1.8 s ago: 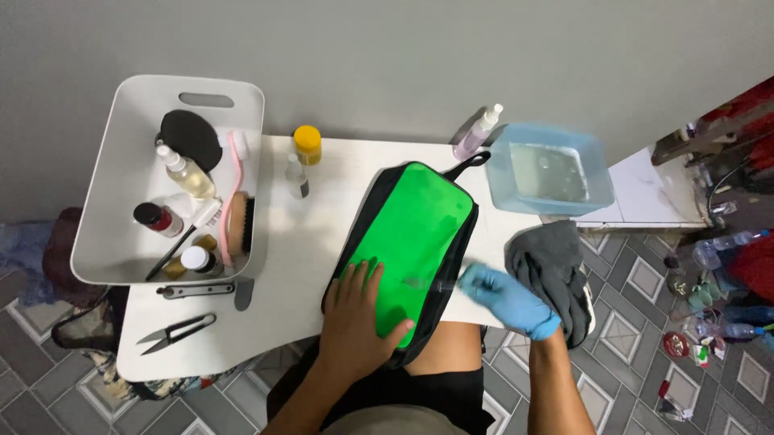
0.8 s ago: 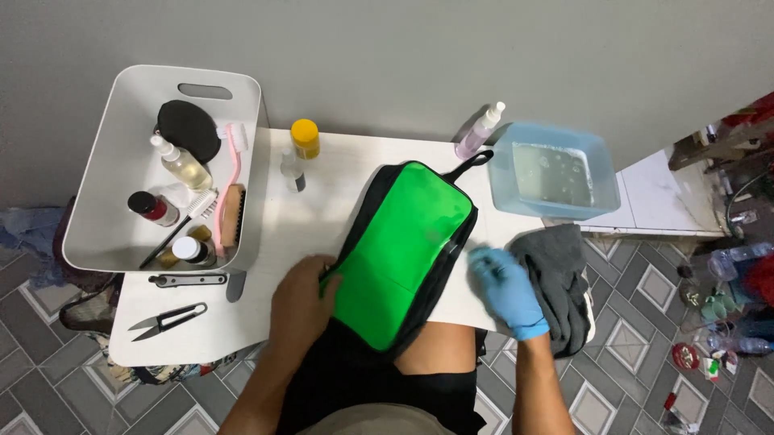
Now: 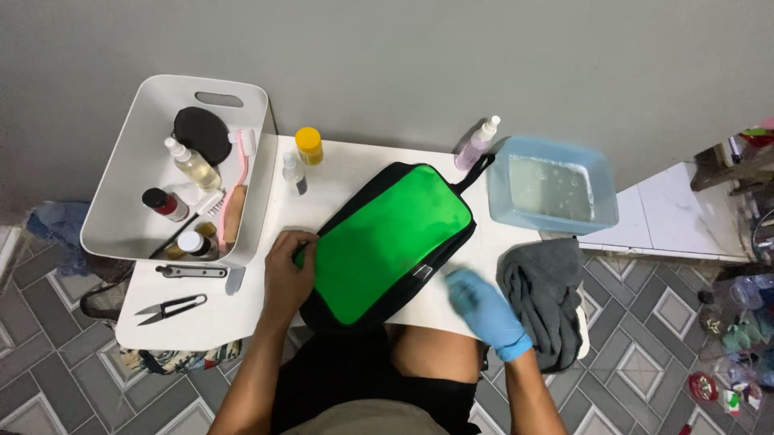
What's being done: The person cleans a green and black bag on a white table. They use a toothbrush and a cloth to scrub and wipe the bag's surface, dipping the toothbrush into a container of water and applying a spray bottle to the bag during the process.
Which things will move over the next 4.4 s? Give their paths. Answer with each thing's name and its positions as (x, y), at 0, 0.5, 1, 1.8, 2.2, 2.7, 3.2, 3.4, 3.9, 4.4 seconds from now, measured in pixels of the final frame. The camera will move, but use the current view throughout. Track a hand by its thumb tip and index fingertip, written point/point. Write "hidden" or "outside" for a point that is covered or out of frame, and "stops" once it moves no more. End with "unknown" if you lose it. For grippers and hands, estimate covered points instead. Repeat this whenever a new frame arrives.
clear-handled toothbrush: (433, 271) (455, 256) (430, 262) (543, 191) (496, 225) (469, 228) (428, 265) (444, 261) (472, 245) (484, 238)
right hand: (456, 286)/(450, 280) (470, 274)/(467, 272) (448, 276)/(444, 264) (555, 199)/(550, 193) (508, 244)/(507, 229) (483, 247)/(475, 234) (447, 277)/(438, 265) (460, 284)/(449, 275) (479, 263)/(473, 257) (499, 260)/(498, 257)

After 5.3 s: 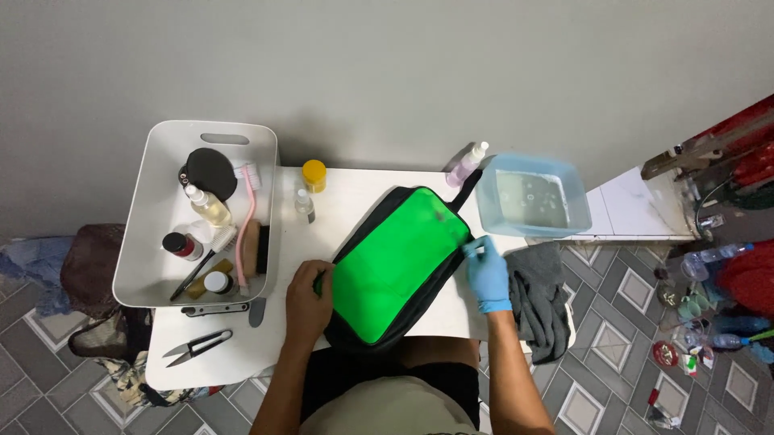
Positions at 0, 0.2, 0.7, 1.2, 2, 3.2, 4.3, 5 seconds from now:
clear-handled toothbrush: (457, 234) (467, 232) (460, 223) (452, 212) (444, 213) (451, 246) (438, 269) (453, 235)
pale pink spray bottle: (466, 164) (466, 164) (466, 164) (466, 164) (466, 164) (466, 164) (436, 167) (360, 236)
left hand: (328, 269)/(334, 269) (328, 268)/(334, 269) (327, 271)/(334, 269) (327, 270)/(334, 269) (327, 270)/(335, 268) (439, 199)/(434, 168) (437, 147)/(441, 145) (358, 227)/(364, 207)
right hand: (470, 248)/(466, 251) (482, 250)/(481, 252) (468, 233)/(470, 236) (464, 224)/(465, 227) (455, 224)/(457, 226) (468, 263)/(466, 264) (456, 279)/(456, 277) (469, 257)/(462, 245)

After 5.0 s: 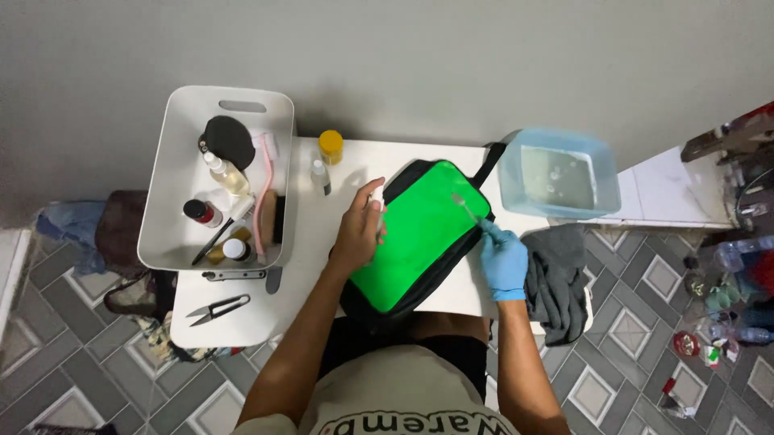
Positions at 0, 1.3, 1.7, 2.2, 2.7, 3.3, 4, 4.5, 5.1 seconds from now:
clear-handled toothbrush: (472, 214) (489, 210) (487, 209) (485, 211) (473, 215) (558, 187) (466, 203) (464, 209) (477, 232)
pale pink spray bottle: (376, 211) (405, 216) (403, 215) stops
left hand: (374, 202)/(381, 181) (410, 219)/(419, 193) (408, 218)/(416, 193) (411, 215)/(413, 194) (407, 214)/(409, 194) stops
right hand: (487, 237)/(480, 225) (494, 236)/(495, 223) (492, 236)/(493, 224) (493, 237)/(492, 225) (485, 235)/(480, 223) (567, 203)/(566, 195) (476, 225)/(469, 210) (479, 235)/(472, 219) (483, 256)/(477, 244)

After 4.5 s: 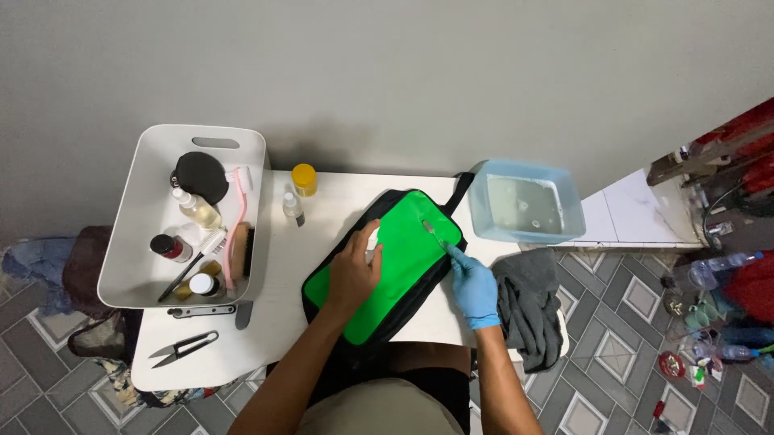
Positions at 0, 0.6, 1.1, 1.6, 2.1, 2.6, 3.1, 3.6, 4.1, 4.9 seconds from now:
clear-handled toothbrush: (438, 238) (451, 260) (446, 235) (431, 220) (436, 209) (435, 204) (432, 205) (425, 217) (422, 221) (435, 242)
right hand: (454, 263)/(447, 248) (458, 284)/(452, 272) (458, 254)/(454, 243) (439, 236)/(438, 237) (446, 229)/(439, 216) (447, 224)/(441, 211) (443, 229)/(436, 221) (438, 230)/(434, 223) (433, 234)/(430, 230) (445, 256)/(447, 256)

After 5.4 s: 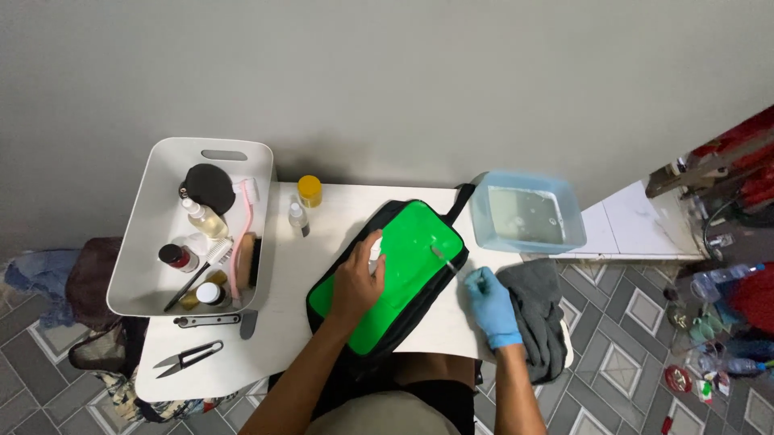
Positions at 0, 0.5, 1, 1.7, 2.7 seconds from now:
clear-handled toothbrush: (451, 266) (452, 276) (425, 290) (473, 269) (444, 251)
right hand: (468, 285)/(467, 283) (472, 294)/(469, 292) (446, 300)/(442, 297) (485, 287)/(486, 286) (452, 261)/(455, 265)

